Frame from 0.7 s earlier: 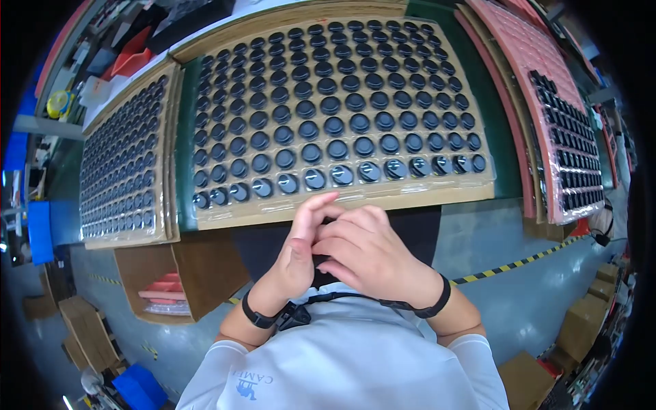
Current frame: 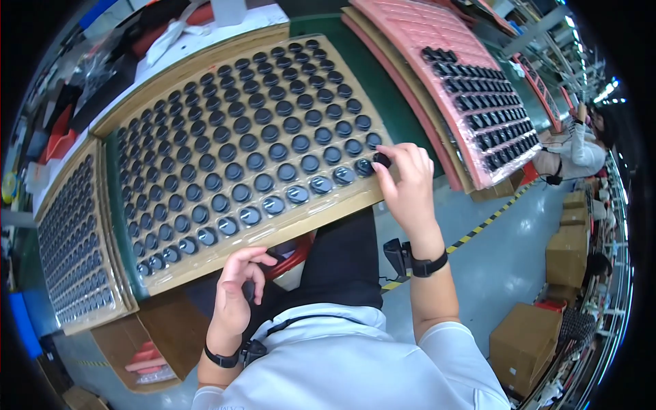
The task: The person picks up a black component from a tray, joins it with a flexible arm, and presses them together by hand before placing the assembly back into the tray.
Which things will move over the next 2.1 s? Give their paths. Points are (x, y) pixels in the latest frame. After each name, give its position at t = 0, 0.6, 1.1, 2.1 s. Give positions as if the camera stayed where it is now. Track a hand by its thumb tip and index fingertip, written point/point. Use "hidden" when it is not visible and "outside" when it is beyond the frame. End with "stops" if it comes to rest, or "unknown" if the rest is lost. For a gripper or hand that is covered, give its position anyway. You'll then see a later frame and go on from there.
round black component: (381, 160) (273, 273) (258, 282) (247, 284)
left hand: (224, 285)/(262, 248) (253, 280)/(261, 257) (273, 288)/(261, 260) (275, 287)/(257, 269)
right hand: (378, 168)/(382, 154) (286, 284)/(278, 269) (288, 268)/(279, 253) (274, 272)/(267, 258)

